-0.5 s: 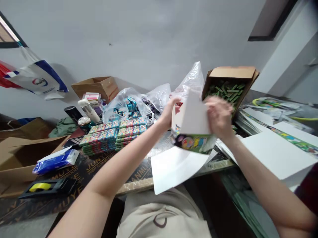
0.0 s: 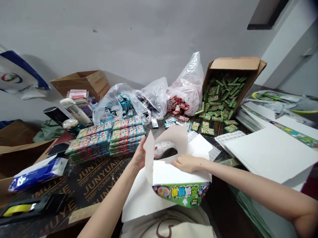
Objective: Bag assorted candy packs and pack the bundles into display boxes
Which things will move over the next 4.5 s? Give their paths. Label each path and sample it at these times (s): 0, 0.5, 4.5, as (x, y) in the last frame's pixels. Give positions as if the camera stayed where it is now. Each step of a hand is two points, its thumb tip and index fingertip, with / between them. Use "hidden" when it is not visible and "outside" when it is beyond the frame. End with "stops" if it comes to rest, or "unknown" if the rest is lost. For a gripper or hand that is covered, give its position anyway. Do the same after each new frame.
green printed candy display box: (176, 175) (165, 183) (161, 150)
stack of colorful candy bundles: (127, 137) (127, 137) (129, 161)
left hand: (144, 137)/(155, 137) (150, 162)/(144, 151) (120, 169)/(115, 156)
right hand: (171, 162)/(177, 169) (203, 129)/(202, 119) (143, 166)/(149, 145)

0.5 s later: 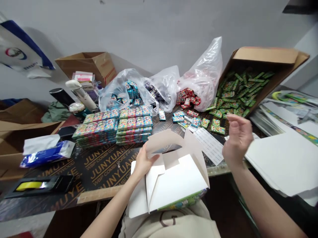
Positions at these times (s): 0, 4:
green printed candy display box: (173, 178) (170, 144)
stack of colorful candy bundles: (134, 130) (137, 153)
left hand: (158, 155)/(151, 143) (127, 160)/(122, 145)
right hand: (226, 128)/(224, 116) (151, 159)/(158, 139)

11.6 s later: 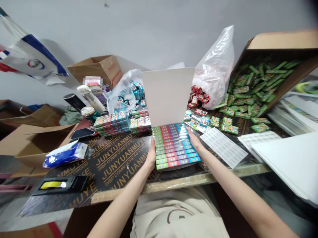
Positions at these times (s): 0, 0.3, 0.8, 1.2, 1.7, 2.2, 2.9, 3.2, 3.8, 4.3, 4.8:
green printed candy display box: (175, 145) (175, 146) (178, 152) (176, 146) (178, 146) (175, 145) (175, 144) (176, 144) (180, 145) (176, 144) (176, 143)
left hand: (154, 140)/(161, 137) (128, 110)/(150, 106) (167, 178)/(171, 153) (166, 168)/(168, 152) (166, 167)/(166, 152) (165, 166)/(157, 148) (165, 165)/(159, 152) (165, 165)/(159, 152) (164, 164)/(162, 152) (175, 164)/(173, 147) (171, 163)/(176, 150)
right hand: (190, 128)/(185, 126) (228, 135)/(203, 137) (200, 171)/(206, 173) (201, 163)/(204, 167) (203, 163)/(208, 168) (198, 166)/(205, 173) (200, 166)/(203, 172) (200, 166)/(207, 175) (202, 168)/(210, 176) (199, 164)/(205, 172) (197, 165)/(202, 172)

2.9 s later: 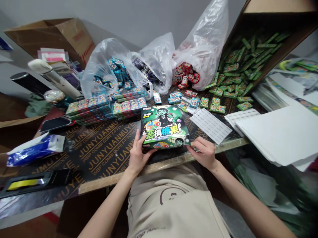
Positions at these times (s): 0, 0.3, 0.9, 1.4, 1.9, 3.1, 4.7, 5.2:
green printed candy display box: (164, 127) (165, 127) (169, 128) (165, 127) (166, 126) (162, 128) (151, 145) (151, 145)
left hand: (154, 148)/(147, 136) (154, 148)/(147, 136) (154, 148)/(151, 136) (164, 147)/(162, 130) (160, 145)/(165, 132) (146, 132)/(139, 124) (43, 192)/(39, 195) (46, 195)/(27, 203)
right hand: (189, 146)/(192, 150) (188, 145)/(195, 152) (191, 147)/(198, 153) (187, 144)/(193, 150) (186, 145)/(191, 151) (178, 127)/(179, 120) unknown

